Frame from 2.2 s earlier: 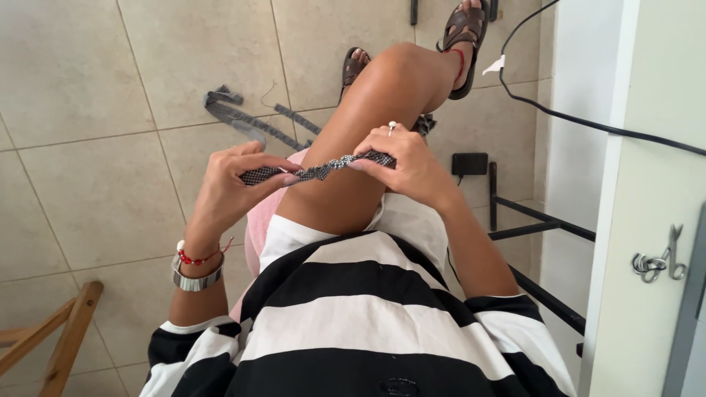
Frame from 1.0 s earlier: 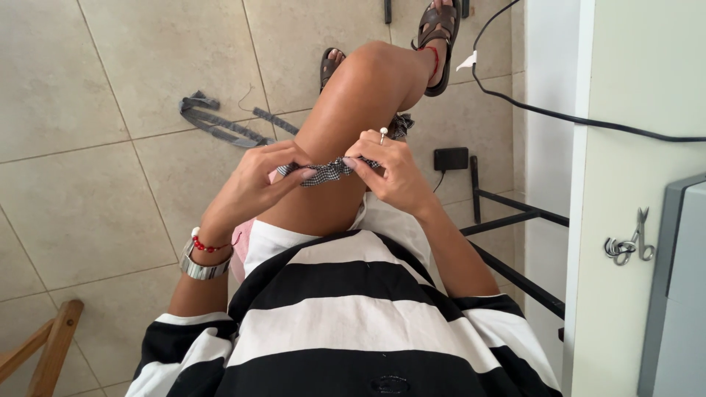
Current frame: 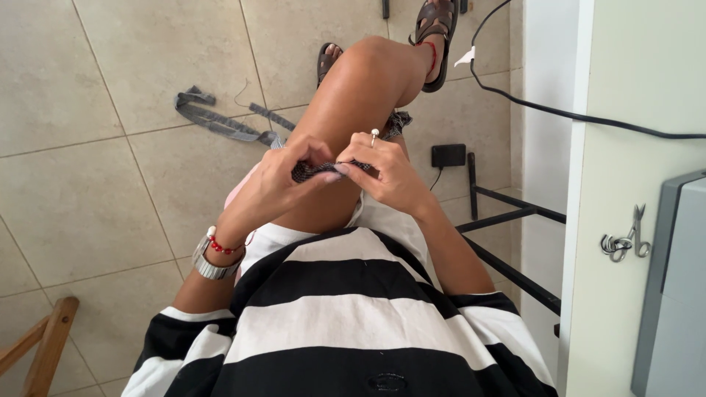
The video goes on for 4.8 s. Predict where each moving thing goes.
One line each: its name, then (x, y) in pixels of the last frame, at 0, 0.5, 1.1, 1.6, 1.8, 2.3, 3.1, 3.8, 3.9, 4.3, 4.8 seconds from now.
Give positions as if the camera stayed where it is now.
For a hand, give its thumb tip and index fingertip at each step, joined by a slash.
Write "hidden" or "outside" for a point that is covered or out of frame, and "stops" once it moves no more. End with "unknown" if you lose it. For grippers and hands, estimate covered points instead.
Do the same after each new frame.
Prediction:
black-and-white gingham fabric strip: (324, 169) (337, 169) (337, 169) (326, 163) (321, 152) (324, 156) (324, 164) (323, 168) (322, 165) (320, 158) (322, 154)
left hand: (335, 180)/(330, 159) (331, 170)/(331, 166) (334, 176)/(330, 170) (300, 166)/(303, 167) (285, 152)/(292, 146) (291, 158)/(295, 147) (315, 158)/(312, 162) (316, 160)/(315, 163) (308, 156)/(316, 157) (285, 157)/(288, 159) (353, 199)/(357, 162)
right hand: (337, 166)/(340, 173) (347, 164)/(347, 167) (344, 166)/(343, 168) (359, 154)/(362, 156) (358, 150)/(361, 146) (361, 145)/(362, 144) (344, 157)/(346, 154) (337, 161)/(338, 157) (339, 159)/(339, 156) (357, 153)/(357, 145) (365, 147)/(362, 141)

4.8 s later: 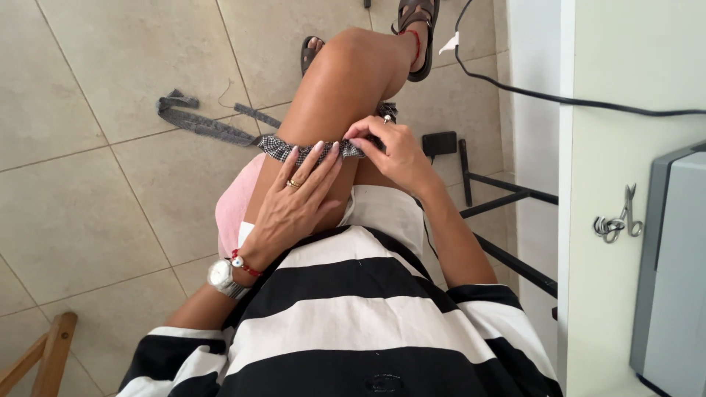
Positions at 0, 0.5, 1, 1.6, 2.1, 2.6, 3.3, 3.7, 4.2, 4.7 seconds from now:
black-and-white gingham fabric strip: (307, 153) (308, 149) (323, 149) (324, 148) (324, 148) (327, 150) (347, 174) (344, 171) (347, 172) (347, 178)
left hand: (343, 197)/(343, 159) (341, 194)/(345, 158) (341, 193)/(345, 158) (340, 193)/(344, 158) (340, 192)/(345, 158) (343, 192)/(346, 157) (352, 179)/(355, 171) (351, 179)/(349, 170) (352, 175)/(348, 170) (346, 168)/(341, 172)
right hand: (350, 142)/(347, 137) (357, 146)/(354, 139) (360, 149)/(361, 140) (351, 150)/(353, 143) (363, 147)/(363, 141) (376, 144)/(365, 138) (362, 183)/(368, 168) (362, 175)/(367, 165) (368, 168)/(369, 166) (358, 176)/(364, 169)

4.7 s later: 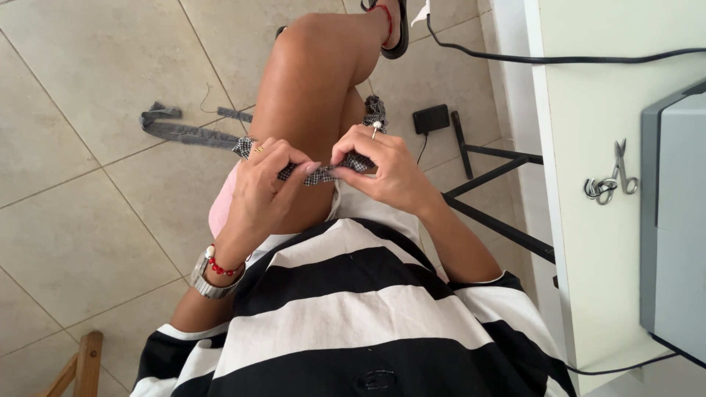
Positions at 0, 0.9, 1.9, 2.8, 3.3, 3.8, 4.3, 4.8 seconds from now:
black-and-white gingham fabric strip: (318, 174) (280, 161) (267, 166) (332, 168) (370, 157) (358, 166) (363, 181) (361, 187)
left hand: (314, 164)/(310, 169) (229, 182)/(234, 184) (169, 194)/(162, 190) (309, 174)/(305, 169) (372, 170)/(367, 161) (358, 176)/(357, 164) (348, 174)/(357, 179) (351, 180)/(359, 179)
right hand: (328, 171)/(333, 163) (331, 142)/(336, 125) (353, 140)/(353, 136) (370, 157)/(370, 152) (382, 161)/(388, 149) (380, 162)/(382, 160) (378, 177)/(353, 188) (377, 185)/(368, 176)

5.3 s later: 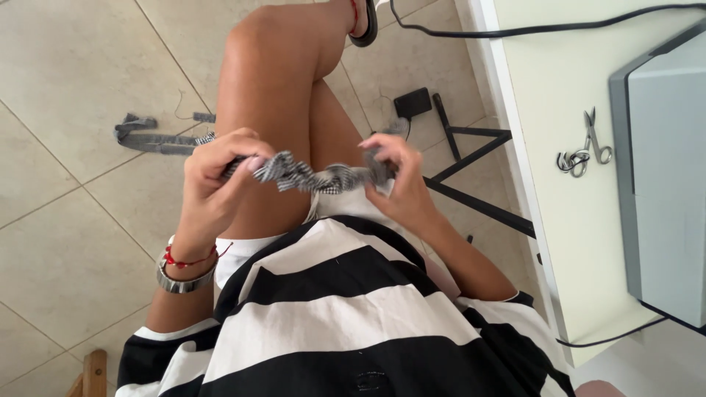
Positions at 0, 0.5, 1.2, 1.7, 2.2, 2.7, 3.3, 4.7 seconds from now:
black-and-white gingham fabric strip: (304, 176) (291, 166) (290, 208) (299, 193) (312, 188) (297, 181) (296, 201) (300, 184)
left hand: (264, 160)/(279, 166) (227, 156)/(242, 160) (269, 208)/(276, 201) (295, 202)/(294, 190) (294, 202)/(303, 206) (273, 188)/(282, 182) (290, 202)/(294, 194) (293, 191)/(290, 188)
right hand: (363, 172)/(375, 156) (387, 175)/(388, 182) (300, 223)/(306, 209) (308, 179)/(314, 197) (350, 143)/(325, 153) (298, 191)/(298, 172) (314, 215)/(312, 199) (310, 188)/(318, 180)

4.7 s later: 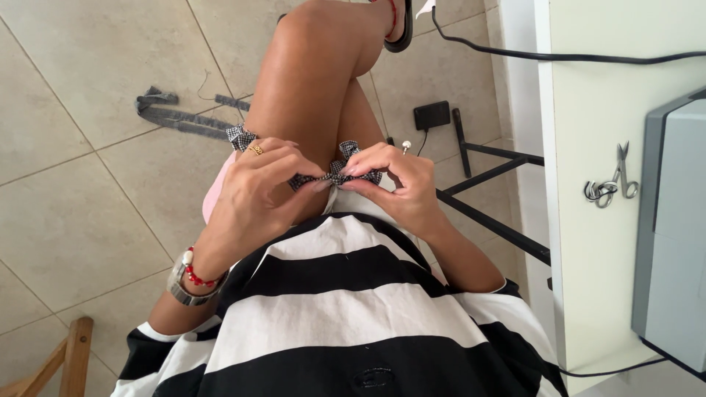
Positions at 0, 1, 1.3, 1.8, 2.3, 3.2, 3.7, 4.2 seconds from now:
black-and-white gingham fabric strip: (332, 175) (329, 182) (334, 182) (335, 192) (336, 196) (319, 181) (286, 126) (294, 120)
left hand: (325, 181)/(322, 178) (314, 177)/(332, 170) (320, 189)/(316, 169) (320, 190)/(323, 199) (318, 197)/(325, 194) (285, 167)/(275, 190) (244, 154)/(241, 131) (215, 128)/(234, 100)
right hand: (341, 181)/(351, 174) (339, 182)/(340, 167) (344, 178)/(347, 175) (351, 186)/(352, 184) (357, 186)/(359, 185) (362, 170)/(365, 169) (336, 112)/(339, 106) (344, 104)/(344, 99)

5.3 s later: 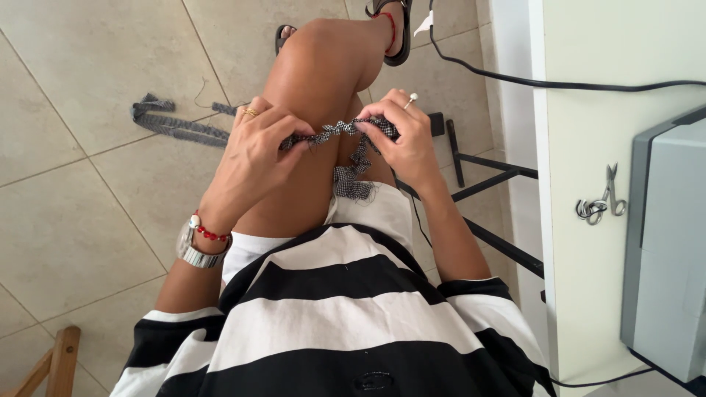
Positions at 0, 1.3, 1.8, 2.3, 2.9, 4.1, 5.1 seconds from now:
black-and-white gingham fabric strip: (327, 131) (268, 130) (250, 125) (294, 114) (288, 130) (314, 166) (306, 177)
left hand: (308, 149)/(307, 137) (190, 149)/(172, 149) (120, 135)/(125, 149) (242, 79)/(246, 81) (278, 146)/(275, 134) (307, 166)/(306, 159) (302, 181)/(300, 175)
right hand: (356, 119)/(360, 119) (348, 98)/(355, 97) (348, 94)/(354, 95) (362, 106)/(345, 91) (306, 119)/(308, 113) (320, 162)/(320, 162) (315, 173)/(315, 164)

